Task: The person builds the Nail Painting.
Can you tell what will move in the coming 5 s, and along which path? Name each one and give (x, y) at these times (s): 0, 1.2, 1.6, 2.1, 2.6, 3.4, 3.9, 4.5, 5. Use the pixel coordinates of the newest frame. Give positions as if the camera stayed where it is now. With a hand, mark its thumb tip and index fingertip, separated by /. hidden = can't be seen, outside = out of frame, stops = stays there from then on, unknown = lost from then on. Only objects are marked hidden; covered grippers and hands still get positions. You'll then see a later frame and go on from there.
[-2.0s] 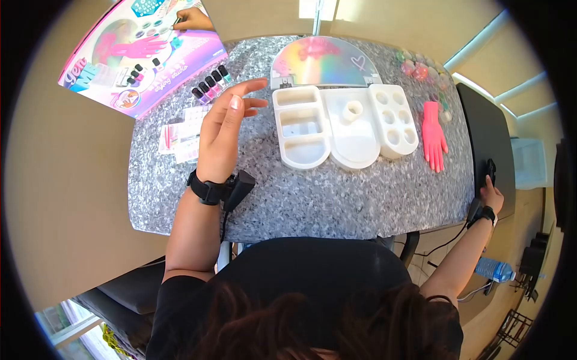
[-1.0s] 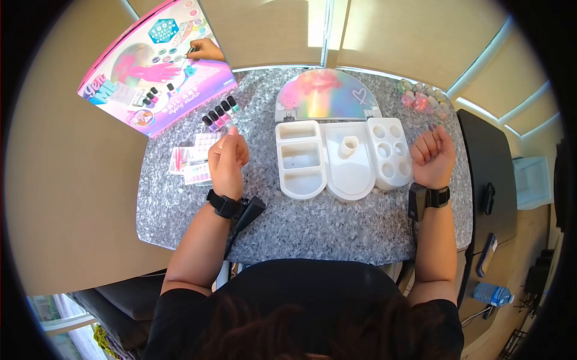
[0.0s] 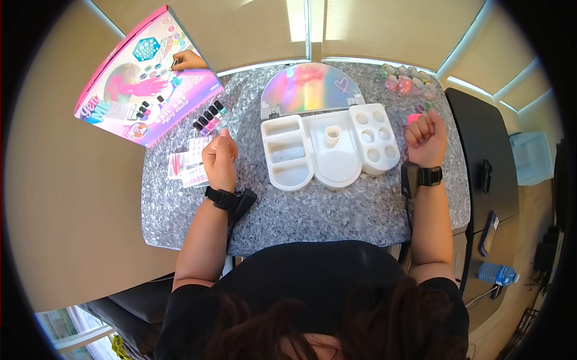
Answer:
purple glitter pot: (420, 108) hidden (368, 115) (367, 120) stops
green glitter pot: (428, 106) (428, 106) (428, 106) (426, 101) (425, 97) (384, 118) stops
left hand: (222, 127)/(228, 155) (269, 151)/(270, 128) (274, 150)/(274, 129) (284, 147)/(274, 123) (261, 122)/(263, 110) (268, 130)/(270, 113) (284, 162)/(282, 128) (276, 167)/(281, 135) (276, 168)/(281, 136)
right hand: (432, 107)/(431, 128) (419, 104)/(417, 94) (368, 123)/(366, 106) (388, 99)/(383, 85) (420, 101)/(423, 93) (391, 120)/(389, 108) (426, 115)/(423, 108) (372, 139)/(369, 133) (397, 118)/(397, 109)

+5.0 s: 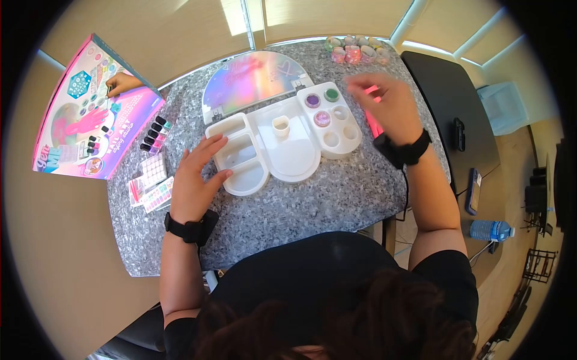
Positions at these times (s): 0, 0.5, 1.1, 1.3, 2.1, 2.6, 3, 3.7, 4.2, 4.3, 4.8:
teal glitter pot: (386, 77) (385, 75) (341, 110) stops
silver glitter pot: hidden hidden hidden hidden (356, 103) (333, 139) (324, 141) stops
white glitter pot: (393, 90) (393, 90) (393, 90) (393, 90) (393, 90) (393, 90) (394, 90) (352, 134) (352, 133) (352, 133) (329, 148)
left hand: (228, 172)/(225, 138) (230, 171)/(226, 137) (230, 172)/(226, 138) (230, 173)/(226, 139) (229, 172)/(226, 138) (229, 173)/(227, 140) (228, 173)/(226, 140) (227, 174)/(226, 141) (230, 174)/(227, 141) (230, 174)/(226, 141) (171, 168)/(157, 146)
right hand: (347, 91)/(345, 81) (381, 74)/(384, 66) (346, 113)/(345, 103) (382, 94)/(378, 82) (353, 112)/(350, 101) (343, 141)/(339, 133) (394, 91)/(391, 81) (356, 138)/(356, 123) (357, 136)/(353, 124) (356, 136)/(352, 124) (346, 140)/(342, 124)

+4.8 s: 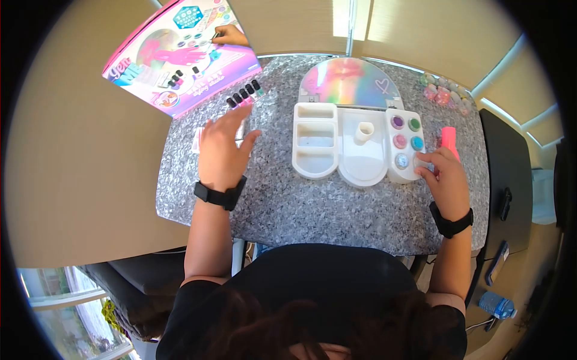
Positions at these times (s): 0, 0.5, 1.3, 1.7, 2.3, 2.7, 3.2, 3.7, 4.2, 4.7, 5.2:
purple nail polish bottle: (234, 105) (234, 105) (299, 152) (299, 153) (293, 145) stops
pink nail polish bottle: (241, 101) (241, 101) (241, 101) (241, 101) (240, 103) (304, 131) (307, 145) stops
light pink nail polish bottle: (247, 96) (247, 96) (247, 96) (247, 96) (247, 96) (247, 96) (247, 96) (246, 95) (290, 114) (312, 145) (310, 144)
pale blue nail polish bottle: (252, 92) (252, 92) (252, 92) (252, 92) (252, 92) (252, 92) (252, 92) (252, 92) (252, 92) (252, 92) (269, 103)
left hand: (256, 130)/(251, 105) (229, 107)/(220, 97) (295, 153)/(297, 140) (303, 154)/(300, 139) (240, 98)/(230, 93) (295, 131)/(289, 122) (305, 146)/(305, 137) (247, 93)/(237, 83) (278, 117)/(277, 103) (305, 145)/(315, 137) (286, 106)/(280, 93)
right hand: (419, 170)/(421, 155) (419, 170)/(421, 156) (418, 173)/(419, 153) (412, 183)/(418, 155) (407, 187)/(415, 158) stops

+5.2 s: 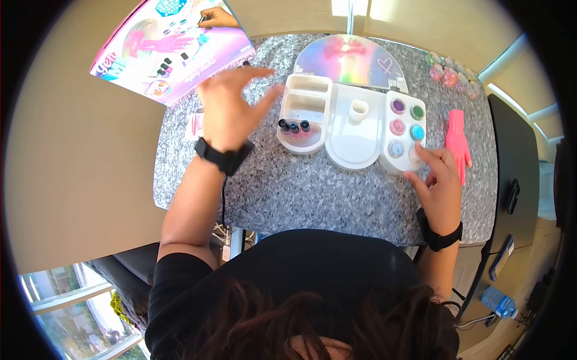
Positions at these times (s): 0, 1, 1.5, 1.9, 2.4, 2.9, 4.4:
pale blue nail polish bottle: (261, 84) (313, 120) (317, 127) stops
mint nail polish bottle: (247, 65) (247, 65) (247, 65) (247, 65) (247, 65) (247, 65) (292, 138)
left hand: (278, 87)/(271, 73) (309, 121)/(310, 113) (314, 134)/(318, 119) (298, 133)/(305, 112) (298, 133)/(308, 106) (291, 120)/(298, 90) (286, 142)/(292, 129)

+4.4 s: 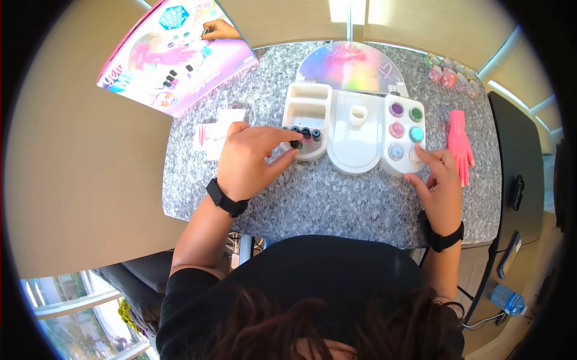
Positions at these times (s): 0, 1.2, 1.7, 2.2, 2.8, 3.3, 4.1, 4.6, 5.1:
green nail foil roll: (433, 61) (433, 61) (433, 61) (427, 60) (389, 207) (386, 199) stops
lilac nail foil roll: (447, 64) (447, 64) (447, 64) (447, 64) (447, 64) (440, 61) (420, 54) (378, 188) (372, 195)
left hand: (291, 150)/(296, 138) (287, 146)/(275, 117) (245, 149)/(232, 121) (281, 172)/(286, 150) (316, 185)/(332, 180) (336, 199)/(351, 181) (332, 182)/(341, 152) (357, 193)/(365, 169) (354, 197)/(350, 186)

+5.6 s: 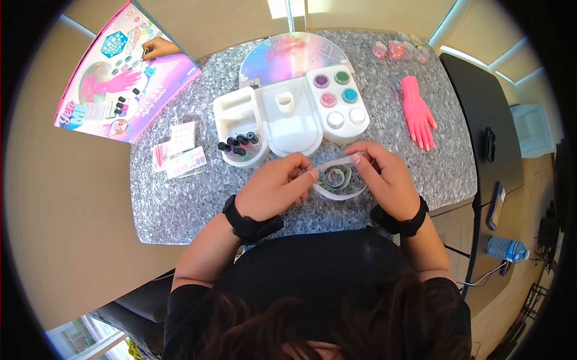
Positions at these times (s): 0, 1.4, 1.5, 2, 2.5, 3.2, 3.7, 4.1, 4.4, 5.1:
light blue nail foil roll: (403, 37) (403, 37) (403, 37) (403, 37) (403, 37) (398, 37) (373, 37) (335, 169) (333, 177) (340, 177)
left hand: (314, 173)/(311, 178) (317, 203)/(319, 198) (319, 209)/(322, 205) (323, 194)/(334, 182) (323, 194)/(325, 187) (306, 199)/(307, 179) (299, 172)/(304, 148) (334, 188)/(329, 146) (321, 180)/(319, 149) (315, 171)/(306, 161)
right hand: (356, 157)/(352, 151) (347, 166)/(342, 157) (346, 168)/(342, 158) (352, 189)/(343, 170) (360, 185)/(360, 175) (387, 35)/(400, 38) (384, 37)/(374, 30) (337, 180)/(331, 156) (345, 182)/(339, 155) (352, 159)/(337, 146)

